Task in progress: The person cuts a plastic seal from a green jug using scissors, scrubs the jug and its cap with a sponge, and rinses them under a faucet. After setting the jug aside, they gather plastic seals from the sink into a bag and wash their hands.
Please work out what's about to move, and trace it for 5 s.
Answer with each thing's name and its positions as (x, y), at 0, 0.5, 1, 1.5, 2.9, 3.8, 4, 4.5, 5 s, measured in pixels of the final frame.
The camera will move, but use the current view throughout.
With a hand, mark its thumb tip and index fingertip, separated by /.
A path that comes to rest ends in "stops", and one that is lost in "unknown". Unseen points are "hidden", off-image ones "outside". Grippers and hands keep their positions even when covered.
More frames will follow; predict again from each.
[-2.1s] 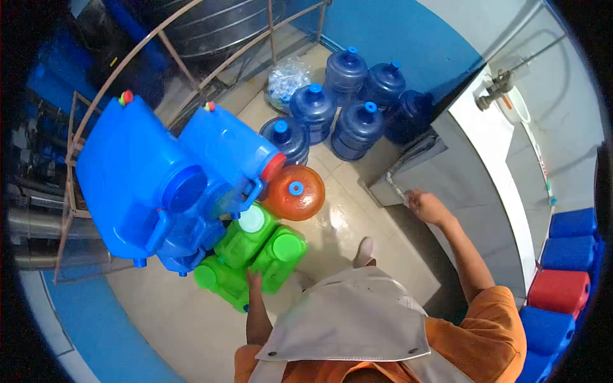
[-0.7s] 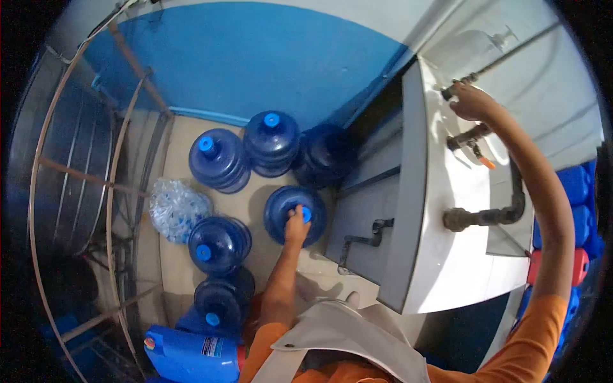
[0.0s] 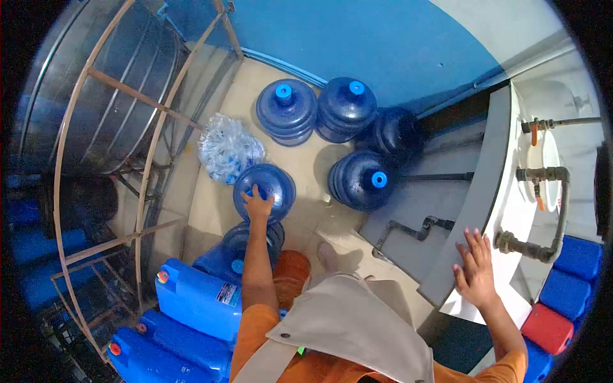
round blue water jug: (264, 193) (304, 163) (309, 161) (309, 161) hidden hidden hidden hidden hidden
clear plastic bag of seals: (229, 149) (229, 149) (229, 149) (234, 149) (563, 289) (573, 289) (557, 275) (557, 269) (551, 265)
left hand: (272, 194)/(255, 182) (312, 159)/(297, 148) (250, 144)/(242, 140) (236, 155)/(233, 155) unknown
right hand: (460, 264)/(462, 245) (463, 260)/(463, 241) (483, 242)/(499, 218) unknown

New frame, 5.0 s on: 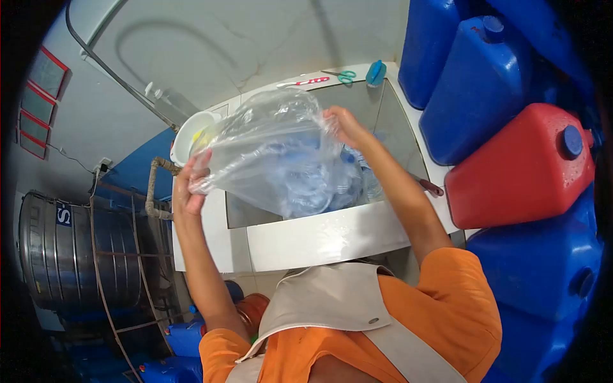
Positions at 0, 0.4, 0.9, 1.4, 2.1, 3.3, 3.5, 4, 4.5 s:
clear plastic bag of seals: (283, 158) (251, 163) (149, 173) (110, 299) (134, 297) (158, 225) (152, 235) (144, 259) (159, 248)
long metal bottle brush with red handle: (420, 180) (402, 171) (399, 77) (305, 58) (297, 75) stops
bunch of white and blue plastic seals: (361, 163) (361, 163) (361, 163) (361, 163) (361, 163) (362, 161) (366, 176) (350, 193) (329, 133)
left hand: (198, 169)/(200, 149) (137, 161)/(145, 135) unknown
right hand: (331, 106)/(321, 116) (393, 172)/(397, 169) (382, 87)/(380, 83) (305, 58)/(299, 53) (371, 69)/(379, 61) (355, 163)/(356, 148) (356, 185)/(359, 168) (361, 198)/(357, 188) (327, 126)/(324, 112)

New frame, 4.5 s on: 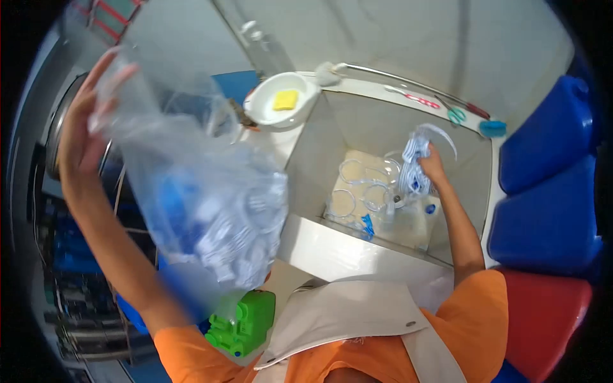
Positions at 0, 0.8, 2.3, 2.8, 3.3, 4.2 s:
clear plastic bag of seals: (206, 196) (169, 252) (178, 295) (194, 295) (208, 258) (240, 235)
bunch of white and blue plastic seals: (417, 163) (138, 196) hidden hidden hidden hidden
left hand: (101, 95)/(116, 55) (66, 155)/(72, 113) (128, 306)/(120, 281) (166, 318)/(155, 305) (181, 283)/(170, 259) (190, 254)/(178, 232)
right hand: (417, 152)/(421, 137) (126, 182)/(117, 163) (205, 269)/(202, 265) (242, 252)/(238, 252) (226, 199)/(221, 190) (359, 165)/(356, 174)

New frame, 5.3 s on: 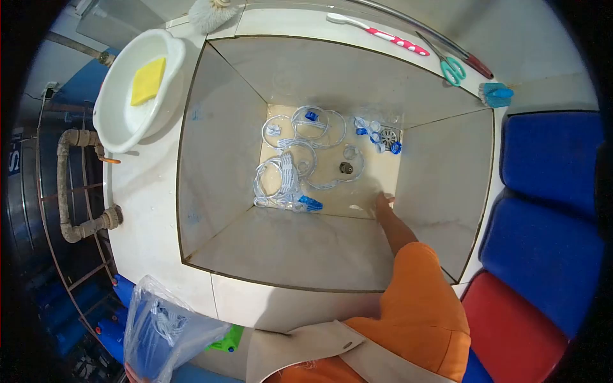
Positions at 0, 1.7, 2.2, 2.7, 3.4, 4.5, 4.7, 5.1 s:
large bunch of white plastic seal rings: (285, 172) (285, 172) (285, 172) (285, 172) (285, 172) (282, 186) (281, 184) (274, 180)

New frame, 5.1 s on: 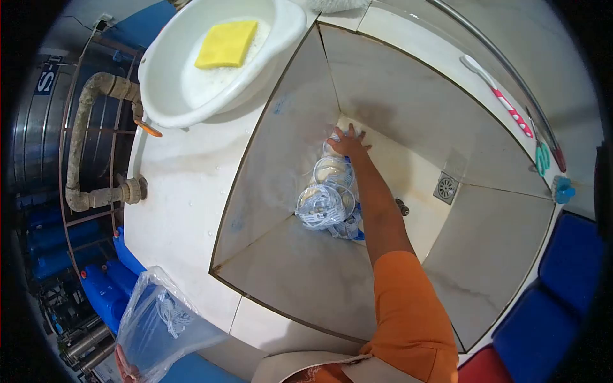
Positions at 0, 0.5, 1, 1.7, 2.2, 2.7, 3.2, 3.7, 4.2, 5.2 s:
clear plastic bag of seals: (165, 321) (166, 325) (164, 331) (170, 367) outside outside outside (173, 350) (181, 334) (161, 347)
large bunch of white plastic seal rings: (326, 196) (315, 215) (312, 214) (295, 345) (189, 363) (189, 310) (183, 323) hidden hidden hidden
small clump of blue and white plastic seals: hidden (357, 224) (357, 224) (357, 224) (357, 224) (357, 224) (357, 224) (357, 224) (328, 211) (219, 241)
left hand: (136, 380)/(121, 364) (134, 380)/(113, 358) (134, 378)/(113, 349) outside/(123, 359) outside/(133, 379) outside/(131, 378) outside/(122, 367) outside/(123, 364) (144, 377)/(135, 363) outside/(127, 366)
right hand: (328, 136)/(339, 121) (301, 215)/(316, 190) (310, 216)/(308, 198) (289, 329)/(265, 295) outside/(165, 377) (183, 332)/(173, 324) (171, 344)/(167, 331) (355, 228)/(353, 236) (321, 199)/(350, 195) (211, 264)/(199, 252)

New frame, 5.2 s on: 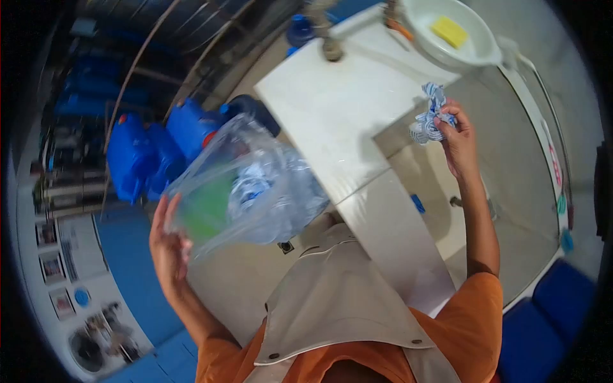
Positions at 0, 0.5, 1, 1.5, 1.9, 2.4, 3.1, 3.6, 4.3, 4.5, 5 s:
clear plastic bag of seals: (254, 187) (198, 219) (225, 221) (259, 192) (260, 188) (255, 190) (151, 244) (129, 218) (119, 108) (152, 83) (220, 86)
small clump of blue and white plastic seals: (431, 115) (223, 215) (212, 222) hidden hidden hidden hidden hidden hidden hidden hidden
blue plastic seal scrap: (418, 203) (418, 203) (418, 203) (418, 203) (414, 194) (445, 142) (151, 249) hidden hidden hidden hidden
left hand: (175, 225)/(166, 196) (155, 249)/(145, 204) (154, 248)/(145, 200) (174, 228)/(162, 198) (186, 214)/(164, 193) (176, 229)/(164, 195) (107, 258)/(98, 224) (77, 224)/(71, 196) (83, 98)/(89, 86) (124, 71)/(131, 65) (226, 62)/(229, 60)
right hand: (438, 118)/(441, 106) (234, 234)/(222, 225) (226, 208)/(206, 206) (421, 196)/(433, 203) (420, 196)/(430, 192) (456, 148)/(454, 149) (173, 186)/(176, 188) (162, 141)/(166, 140) (90, 86)/(94, 84) (129, 77)/(131, 77) (229, 62)/(234, 61)

